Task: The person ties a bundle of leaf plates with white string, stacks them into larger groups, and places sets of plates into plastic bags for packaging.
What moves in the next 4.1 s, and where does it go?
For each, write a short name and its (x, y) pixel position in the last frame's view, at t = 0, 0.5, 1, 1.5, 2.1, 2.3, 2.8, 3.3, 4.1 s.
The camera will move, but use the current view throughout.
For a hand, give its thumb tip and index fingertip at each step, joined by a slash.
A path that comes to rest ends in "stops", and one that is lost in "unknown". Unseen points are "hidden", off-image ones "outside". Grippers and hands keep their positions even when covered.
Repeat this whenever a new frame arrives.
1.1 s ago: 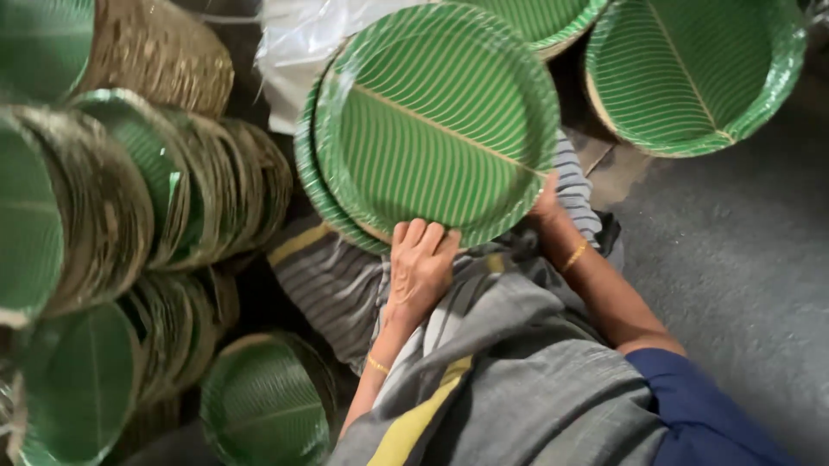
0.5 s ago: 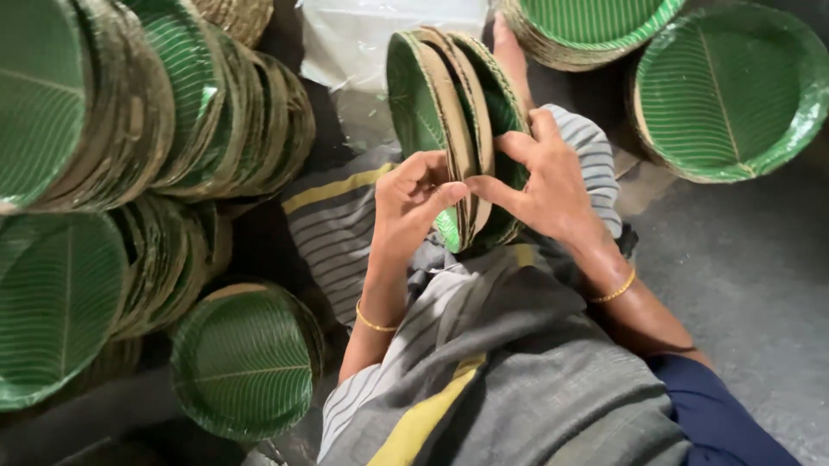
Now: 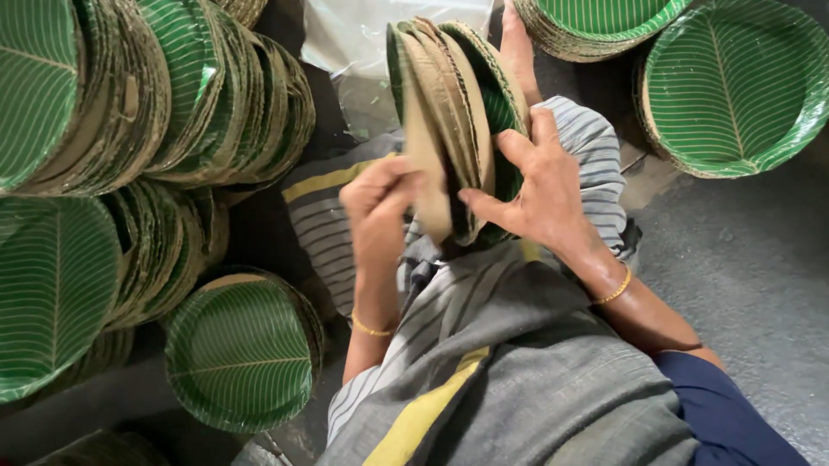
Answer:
stack of green leaf-pattern plates: (456, 129) (454, 131) (462, 131) (457, 129) (598, 119) (617, 126) (607, 140) (634, 135) (608, 141)
left hand: (415, 184)/(419, 170) (465, 183)/(461, 165) (376, 187)/(379, 172) (479, 203)/(447, 159) (478, 174)/(503, 162) (519, 123)/(529, 84) (533, 126)/(526, 124) (611, 51)/(577, 12) (549, 89)/(538, 90)
right hand: (463, 197)/(493, 141) (455, 215)/(489, 143) (483, 187)/(506, 144) (486, 183)/(486, 139) (779, 112)/(706, 85) (686, 148)/(723, 101) (673, 158)/(758, 94) (545, 166)/(601, 96) (535, 193)/(566, 114)

